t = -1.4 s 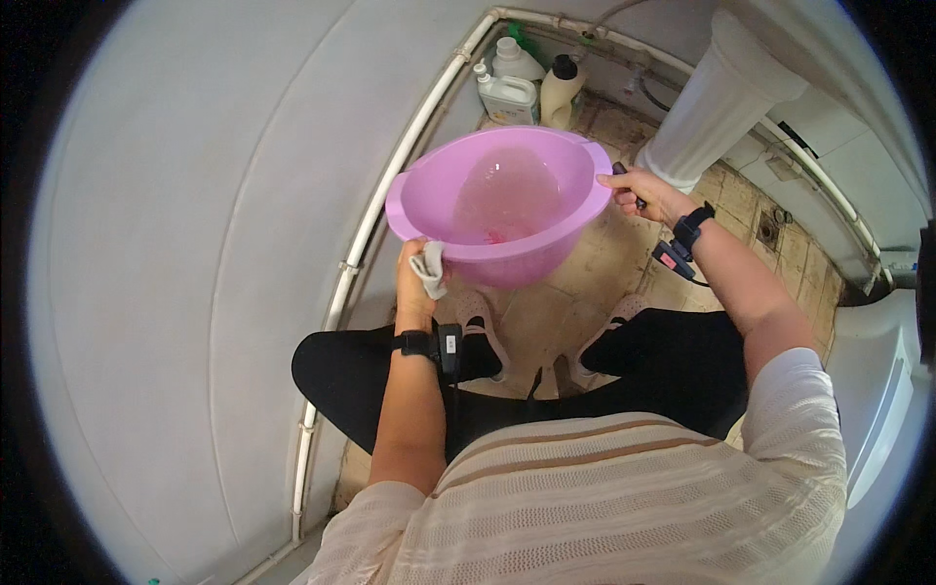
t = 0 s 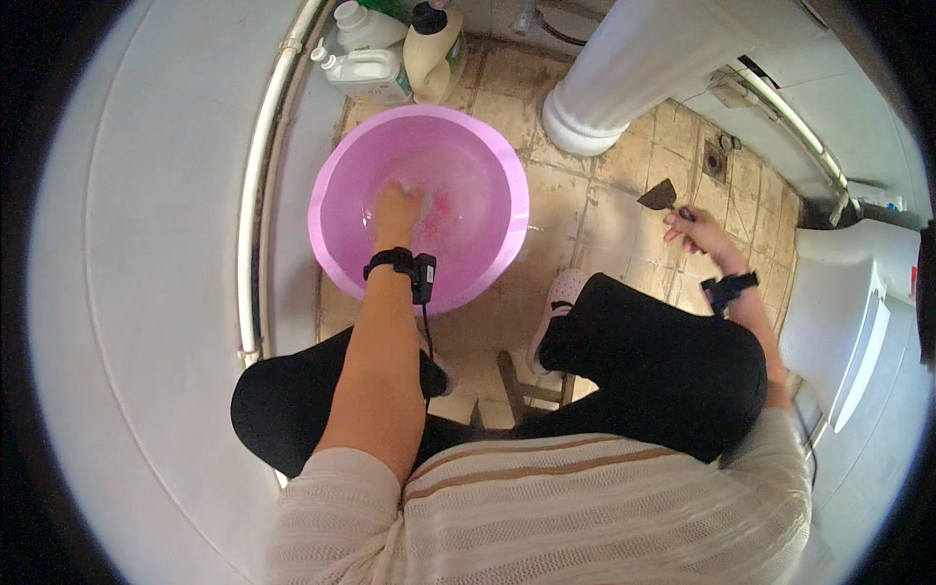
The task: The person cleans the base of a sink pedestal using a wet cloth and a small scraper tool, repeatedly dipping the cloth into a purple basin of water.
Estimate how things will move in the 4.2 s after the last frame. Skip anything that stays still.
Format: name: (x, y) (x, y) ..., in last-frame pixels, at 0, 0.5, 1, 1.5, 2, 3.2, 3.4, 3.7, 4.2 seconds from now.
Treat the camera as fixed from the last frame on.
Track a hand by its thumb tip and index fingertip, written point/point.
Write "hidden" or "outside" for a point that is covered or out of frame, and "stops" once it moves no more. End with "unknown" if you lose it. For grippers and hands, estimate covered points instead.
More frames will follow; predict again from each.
white cloth: (412, 199) (450, 208) (478, 145) (536, 34) (592, 27) outside outside outside outside
black-handled metal scraper: (673, 205) (651, 231) (641, 228) (655, 231) (689, 223) (702, 238) (704, 257) (783, 297) (787, 266)
left hand: (420, 191)/(401, 196) (453, 214)/(446, 196) (438, 192)/(430, 175) (533, 32)/(519, 19) (597, 27)/(595, 21) (569, 8)/outside outside outside outside
right hand: (670, 219)/(671, 223) (660, 234)/(655, 243) (645, 236)/(641, 242) (654, 228)/(647, 232) (689, 221)/(681, 223) (700, 230)/(691, 232) (706, 250)/(695, 251) (789, 296)/(777, 293) (794, 232)/(777, 224)

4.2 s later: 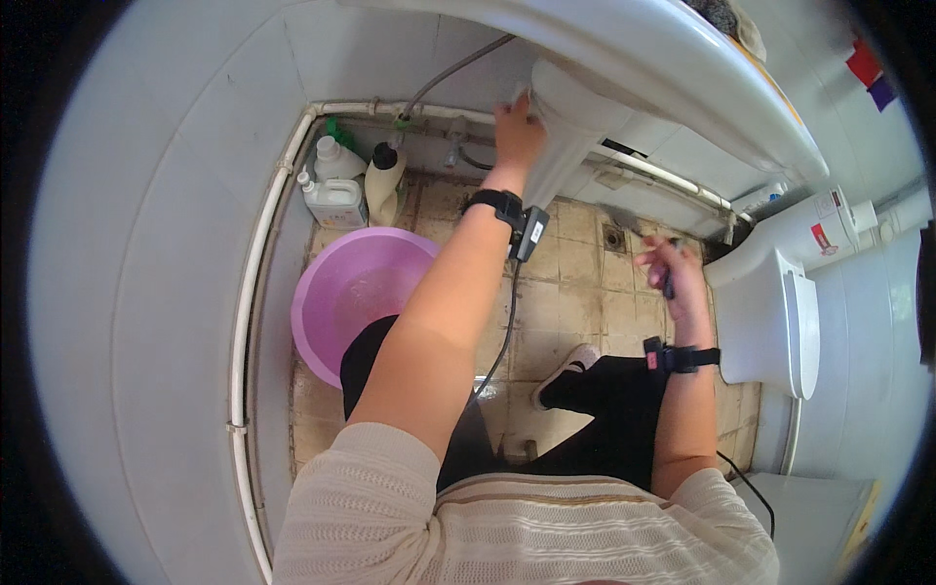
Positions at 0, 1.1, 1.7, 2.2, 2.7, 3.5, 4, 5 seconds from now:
white cloth: (522, 99) (347, 324) (402, 245) (489, 140) (485, 170) (537, 63) (522, 123) (475, 197)
black-handled metal scraper: (668, 268) (603, 266) (596, 265) (601, 259) (613, 254) (622, 258) (617, 260) (610, 251)
left hand: (528, 114)/(527, 89) (371, 324)/(356, 325) (369, 327)/(360, 331) (485, 147)/(488, 139) (495, 169)/(487, 160) (534, 75)/(538, 63) (513, 131)/(512, 119) (487, 203)/(479, 193)
right hand: (663, 241)/(651, 244) (613, 267)/(608, 274) (606, 266)/(602, 273) (612, 263)/(606, 272) (623, 256)/(615, 263) (628, 256)/(622, 266) (626, 257)/(620, 266) (620, 252)/(614, 260)

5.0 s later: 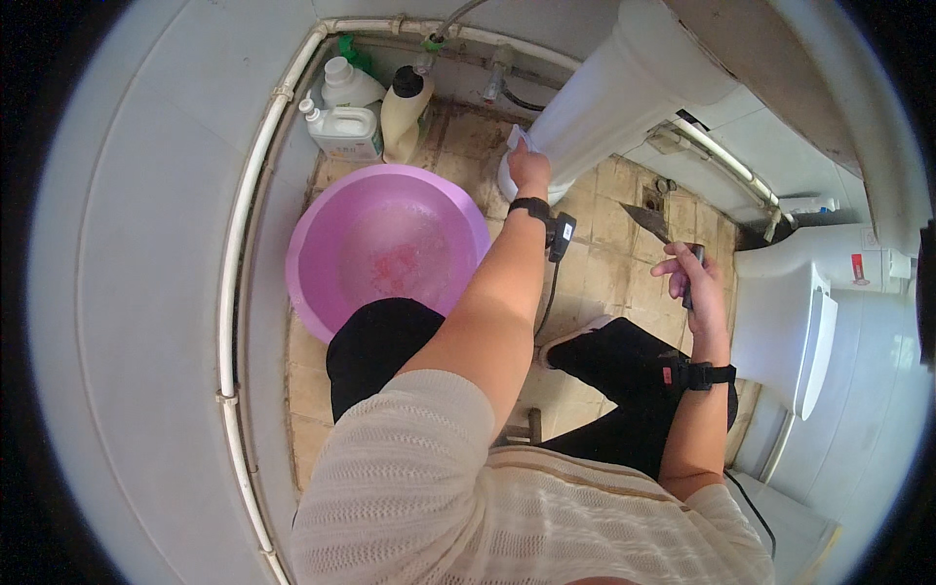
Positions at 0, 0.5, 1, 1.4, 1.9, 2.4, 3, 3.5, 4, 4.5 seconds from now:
white cloth: (518, 140) (619, 73) (552, 170) (400, 187) (422, 210) (439, 229) (542, 137) (574, 159) (602, 180) (506, 151)
black-handled metal scraper: (668, 241) (675, 265) (672, 252) (667, 244) (665, 238) (671, 245) (678, 254) (685, 255) (688, 259) (689, 246)
left hand: (531, 150)/(522, 136) (640, 114)/(620, 82) (556, 174)/(542, 158) (423, 192)/(409, 187) (396, 277)/(373, 268) (411, 217)/(404, 212) (572, 150)/(550, 124) (635, 141)/(600, 114) (589, 176)/(555, 155) (491, 144)/(480, 138)

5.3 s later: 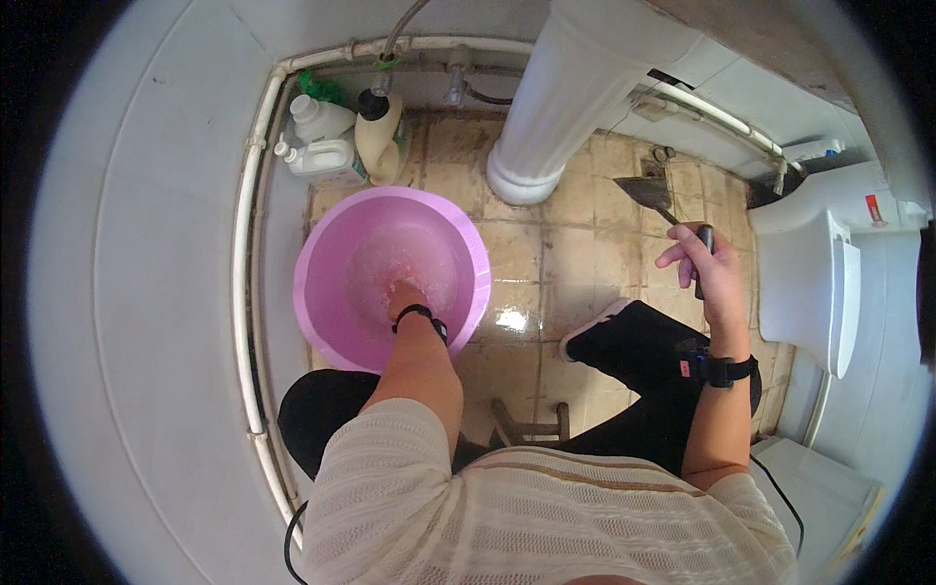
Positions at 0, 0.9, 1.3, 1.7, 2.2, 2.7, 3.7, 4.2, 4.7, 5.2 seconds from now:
white cloth: hidden hidden (503, 86) (527, 44) (473, 153) (364, 259) (465, 143) (489, 153) (507, 162) (511, 150)
black-handled metal scraper: (673, 219) (748, 239) (742, 239) (744, 225) (750, 234) (709, 216) (711, 219) (744, 239) (720, 251) (811, 322)
left hand: (397, 293)/(388, 291) outside (542, 100)/(495, 82) (547, 50)/(511, 29) (459, 148)/(450, 134) (372, 261)/(359, 257) (455, 135)/(449, 114) (556, 154)/(572, 146) (501, 159)/(507, 152) (507, 149)/(507, 127)
right hand: (677, 226)/(670, 231) (759, 249)/(740, 247) (755, 257)/(738, 256) (751, 237)/(729, 234) (755, 243)/(735, 240) (725, 230)/(708, 231) (715, 225)/(699, 224) (756, 252)/(737, 244) (724, 256)/(713, 256) (817, 287)/(807, 269)

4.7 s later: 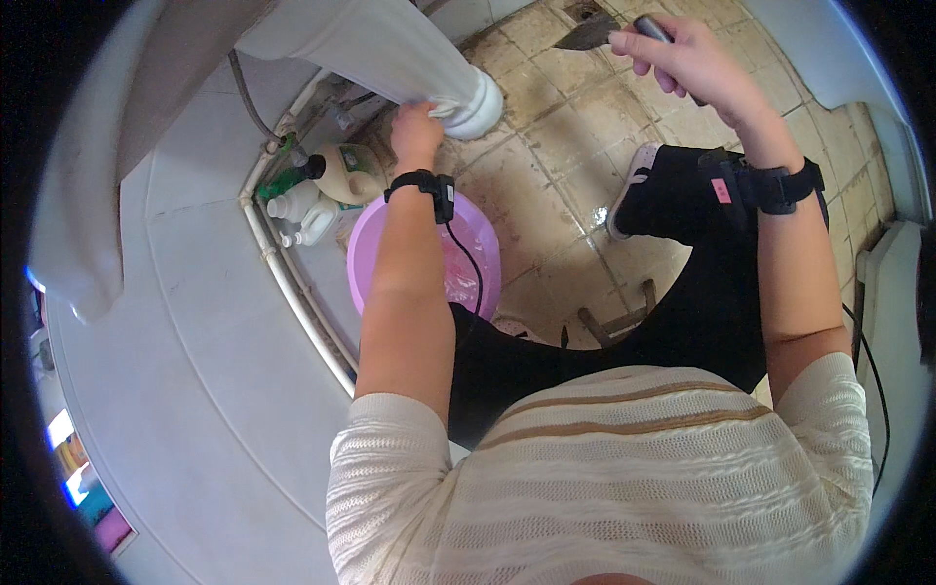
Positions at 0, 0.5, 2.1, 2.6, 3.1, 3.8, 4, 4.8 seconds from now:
white cloth: (439, 111) (395, 118) (422, 171) (425, 171) (427, 194) (434, 189) (435, 190) hidden
black-handled metal scraper: (620, 35) (805, 39) (534, 133) (561, 90) (603, 38) (595, 35) (595, 33) (610, 82)
left hand: (430, 114)/(433, 105) (386, 122)/(378, 106) (421, 171)/(415, 162) (419, 177)/(413, 166) (425, 195)/(421, 182) (432, 191)/(427, 181) (432, 190)/(428, 181) (427, 188)/(420, 179)
right hand: (620, 37)/(626, 46) outside (558, 151)/(553, 138) (589, 110)/(583, 97) (614, 45)/(610, 42) (606, 43)/(602, 41) (607, 41)/(603, 38) (625, 93)/(618, 89)

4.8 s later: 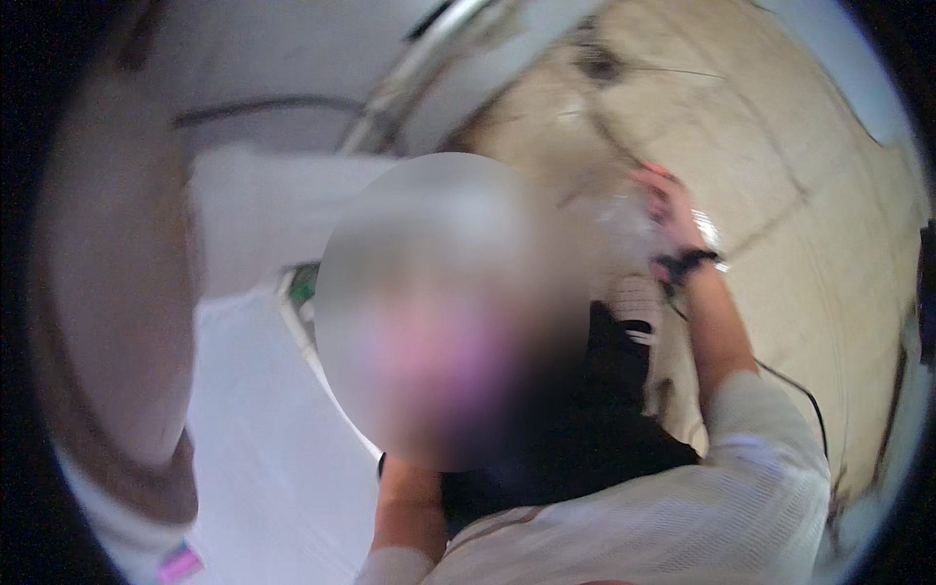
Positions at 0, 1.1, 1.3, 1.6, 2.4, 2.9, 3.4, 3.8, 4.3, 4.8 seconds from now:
white cloth: hidden hidden (239, 150) (349, 254) (457, 343) (470, 338) (454, 321) (436, 301) (461, 189) (475, 210)
black-handled metal scraper: (635, 161) (673, 225) (669, 228) (674, 231) (725, 240) (734, 249) (743, 257) (733, 236) (729, 236) (745, 223)
left hand: (436, 307)/(431, 293) (371, 185)/(360, 148) (322, 110)/(316, 91) (446, 188)/(439, 179) (459, 352)/(457, 352) (480, 337)/(472, 338) (483, 324)/(485, 327) (428, 301)/(421, 288) (448, 209)/(453, 180) (478, 228)/(488, 198)
right hand: (651, 177)/(644, 167) (695, 246)/(687, 232) (690, 249)/(681, 232) (694, 250)/(686, 233) (739, 262)/(733, 243) (741, 254)/(736, 236) (745, 254)/(739, 236) (753, 265)/(747, 246) (744, 262)/(737, 242) (761, 257)/(753, 236)

